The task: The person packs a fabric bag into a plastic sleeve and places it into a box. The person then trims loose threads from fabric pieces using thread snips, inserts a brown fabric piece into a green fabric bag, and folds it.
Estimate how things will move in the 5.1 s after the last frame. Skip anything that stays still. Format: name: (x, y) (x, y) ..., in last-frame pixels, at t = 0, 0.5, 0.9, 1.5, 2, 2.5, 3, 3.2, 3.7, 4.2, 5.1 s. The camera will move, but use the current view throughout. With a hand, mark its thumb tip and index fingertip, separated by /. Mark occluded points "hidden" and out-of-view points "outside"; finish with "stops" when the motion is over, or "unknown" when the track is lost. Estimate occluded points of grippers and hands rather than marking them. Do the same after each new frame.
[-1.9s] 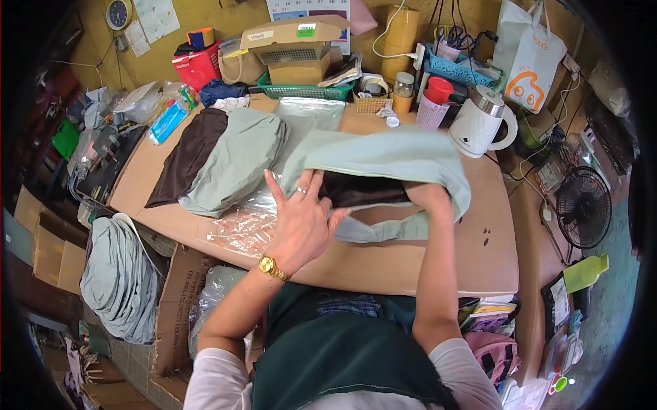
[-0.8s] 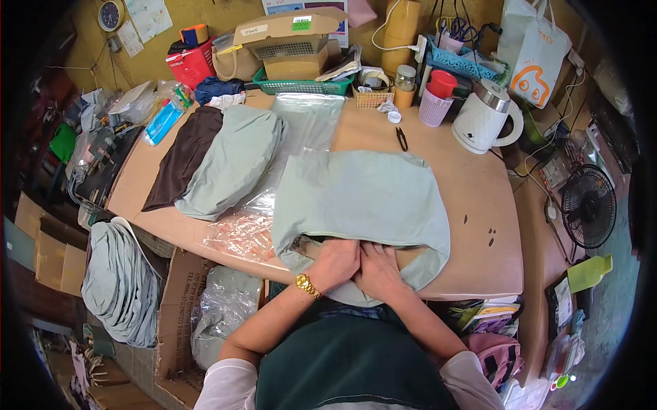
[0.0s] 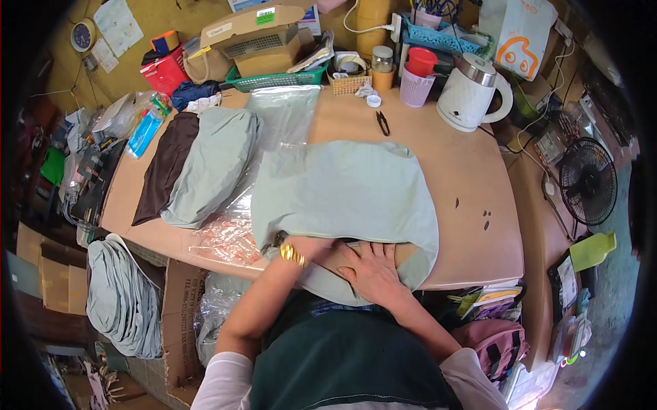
light green fabric shoulder bag: (344, 199) (346, 191) (346, 195) (347, 195) (347, 192) (344, 181) (353, 180) (351, 182) (360, 190) (369, 183) (365, 204)
left hand: (350, 219)/(344, 188) (336, 195)/(337, 172) (347, 241)/(346, 229) (352, 231)/(355, 215) (357, 212)/(359, 201) (248, 232)/(245, 211) (283, 252)/(277, 227) (303, 255)/(293, 249) (303, 246)/(298, 258) (317, 264)/(299, 244) (256, 228)/(234, 197)
right hand: (341, 268)/(344, 239) (342, 269)/(340, 241) (341, 269)/(346, 241) (340, 269)/(344, 243) (343, 269)/(345, 240) (386, 196)/(398, 193) (397, 184)/(406, 180) (376, 215)/(381, 207) (355, 253)/(360, 248) (338, 258)/(343, 255) (469, 215)/(475, 208)

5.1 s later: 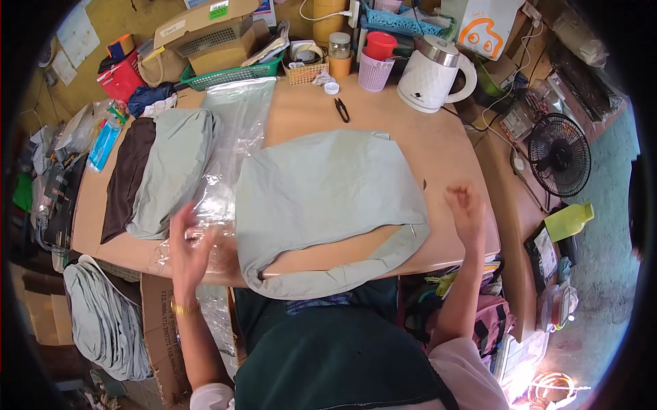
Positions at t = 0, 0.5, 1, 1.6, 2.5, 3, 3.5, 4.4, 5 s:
light green fabric shoulder bag: (328, 195) (312, 179) (299, 179) (296, 188) (292, 184) (293, 187) (293, 187) (293, 187) (303, 192)
left hand: (219, 231)/(194, 202) (221, 139)/(219, 151) (219, 139)/(211, 140) (270, 249)/(247, 201) (347, 203)/(338, 206) (250, 220)/(251, 207) (259, 297)/(268, 285) (186, 287)/(198, 297) (218, 187)/(209, 174)
right hand: (439, 196)/(445, 189) (389, 110)/(388, 115) (361, 119)/(365, 119) (356, 237)/(344, 195) (387, 213)/(387, 217) (399, 212)/(402, 202) (276, 256)/(280, 254) (312, 241)/(318, 249) (359, 125)/(361, 116)

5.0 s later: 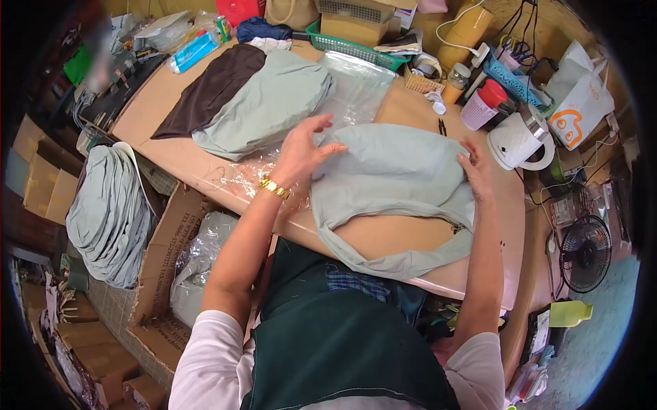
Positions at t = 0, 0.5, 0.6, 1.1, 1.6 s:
light green fabric shoulder bag: (394, 182) (437, 100) (474, 47) (405, 187) (404, 198)
left hand: (334, 140)/(328, 124) (350, 40)/(348, 37) (362, 3)/outside (322, 211)/(316, 194) (330, 191)/(325, 186)
right hand: (463, 151)/(464, 144) (549, 123)/(540, 119) (588, 130)/(578, 117) (466, 245)/(472, 236) (466, 204)/(471, 204)

